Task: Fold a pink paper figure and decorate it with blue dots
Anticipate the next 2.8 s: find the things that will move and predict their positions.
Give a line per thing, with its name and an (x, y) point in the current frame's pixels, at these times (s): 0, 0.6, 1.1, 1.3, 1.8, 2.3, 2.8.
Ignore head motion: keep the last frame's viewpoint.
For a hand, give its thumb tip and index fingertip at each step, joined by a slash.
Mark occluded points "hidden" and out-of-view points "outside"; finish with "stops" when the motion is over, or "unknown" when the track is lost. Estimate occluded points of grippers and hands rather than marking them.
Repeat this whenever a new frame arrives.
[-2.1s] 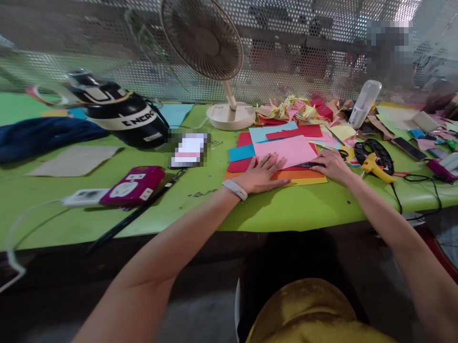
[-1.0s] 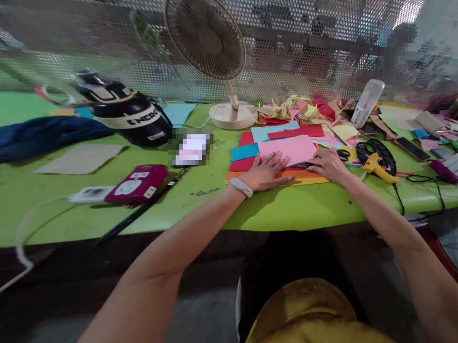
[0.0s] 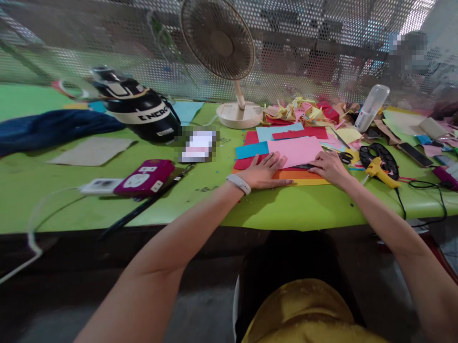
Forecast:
orange and black utility knife: (308, 167) (305, 167) (306, 167) (305, 168) (302, 169) stops
right hand: (309, 168)/(308, 166) (303, 169)/(302, 164) (305, 170)/(303, 166) (305, 170)/(303, 166) (302, 171)/(299, 168) (299, 171)/(296, 168) (299, 172)/(296, 169)

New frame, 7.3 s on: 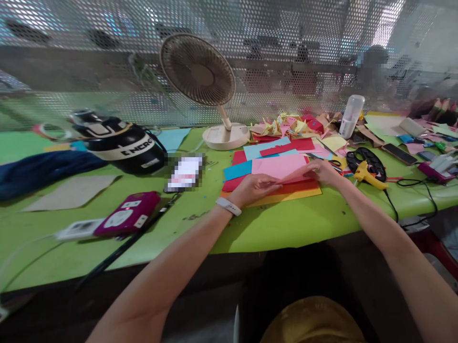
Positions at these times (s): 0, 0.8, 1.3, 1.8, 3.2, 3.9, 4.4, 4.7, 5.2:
pink paper sheet: (281, 169) (280, 182) (279, 187) (275, 187) (273, 185) (276, 187) stops
left hand: (280, 187)/(281, 182) (287, 169)/(283, 162) (279, 171)/(273, 175) (277, 170)/(273, 173) (284, 171)/(282, 175) (291, 173)/(289, 180) (285, 172)/(289, 165) (283, 173)/(288, 162) (283, 175)/(289, 166)
right hand: (306, 170)/(302, 173) (306, 172)/(295, 174) (305, 175)/(294, 179) (298, 180)/(276, 171) (292, 183)/(297, 183) (293, 177)/(301, 180) (297, 171)/(304, 175) (298, 169)/(304, 173) (307, 156)/(308, 164)

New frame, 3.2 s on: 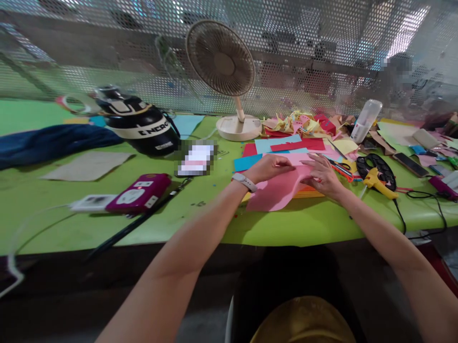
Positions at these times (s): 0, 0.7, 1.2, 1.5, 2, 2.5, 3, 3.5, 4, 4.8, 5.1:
pink paper sheet: (282, 182) (285, 184) (285, 182) (285, 182) (287, 183) (292, 183) (294, 182) (297, 179) (297, 176) (295, 186) (293, 186)
left hand: (295, 169)/(291, 172) (302, 172)/(299, 178) (296, 170)/(300, 164) (293, 171)/(299, 161) (293, 173)/(299, 164) (295, 174)/(302, 158) (298, 165)/(297, 155) (296, 165)/(298, 151) (298, 172)/(297, 152) (298, 180)/(300, 167) (296, 179)/(299, 168)
right hand: (301, 181)/(306, 182) (302, 176)/(309, 180) (308, 171)/(313, 175) (309, 169)/(314, 173) (319, 156)/(319, 164) (309, 170)/(308, 168) (307, 172)/(304, 170) (308, 170)/(304, 171) (307, 170)/(305, 171) (318, 159)/(315, 163) (319, 158)/(317, 162)

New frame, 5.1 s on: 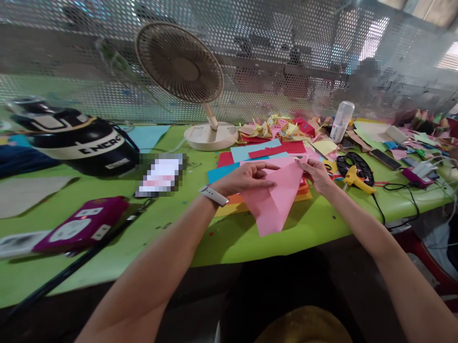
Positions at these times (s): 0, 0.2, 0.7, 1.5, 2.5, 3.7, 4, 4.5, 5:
pink paper sheet: (274, 192) (274, 193) (273, 192) (275, 193) (273, 193) (262, 181) (263, 182) (266, 181) (272, 177)
left hand: (276, 185)/(280, 173) (275, 185)/(279, 173) (274, 185)/(279, 172) (276, 186)/(269, 186) (273, 186)/(265, 186) (259, 183)/(253, 182) (259, 183)/(253, 179) (267, 183)/(267, 183) (289, 180)/(272, 183)
right hand: (298, 162)/(298, 166) (298, 162)/(298, 166) (297, 161)/(299, 166) (301, 158)/(305, 165) (303, 157)/(307, 164) (291, 175)/(296, 178) stops

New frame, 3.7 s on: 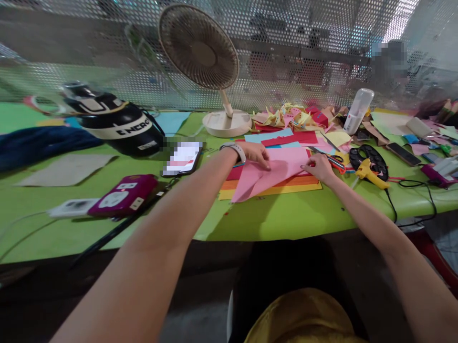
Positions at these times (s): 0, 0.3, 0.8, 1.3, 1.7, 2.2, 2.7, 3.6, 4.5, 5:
pink paper sheet: (273, 170) (274, 170) (277, 169) (283, 166) (283, 166) (280, 167) (280, 166) (278, 166) (277, 165) (274, 168)
left hand: (270, 171)/(265, 170) (270, 170)/(265, 167) (278, 171)/(278, 172) (299, 170)/(283, 172) (292, 179)/(278, 171) (280, 199)/(278, 173) (277, 202)/(280, 174) (273, 206)/(283, 175) (275, 206)/(286, 179) (251, 224)/(268, 195)
right hand: (301, 165)/(306, 168) (301, 166)/(307, 169) (305, 166)/(306, 167) (303, 166)/(305, 167) (304, 166)/(305, 167) (305, 167)/(305, 168) (306, 166)/(305, 167) (292, 174)/(302, 154) (298, 170)/(302, 156) (299, 170)/(300, 167)

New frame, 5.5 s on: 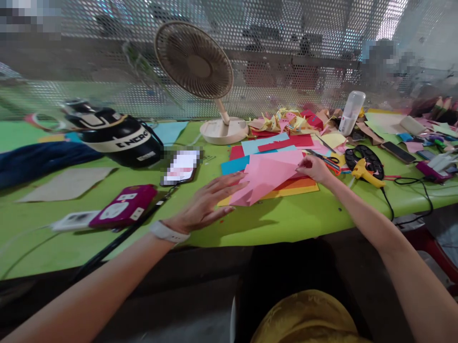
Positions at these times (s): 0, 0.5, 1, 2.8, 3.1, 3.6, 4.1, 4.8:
pink paper sheet: (268, 174) (278, 165) (276, 158) (279, 177) (281, 176) (281, 174) (276, 170) (276, 172)
left hand: (235, 210)/(250, 183) (267, 191)/(274, 191) (269, 157)/(266, 159) unknown
right hand: (295, 170)/(300, 167) (306, 153)/(309, 145) (301, 169)/(300, 160) (300, 175)/(292, 175) (306, 174)/(296, 177) (312, 180)/(299, 179) (302, 181)/(295, 185) (306, 184)/(296, 186)

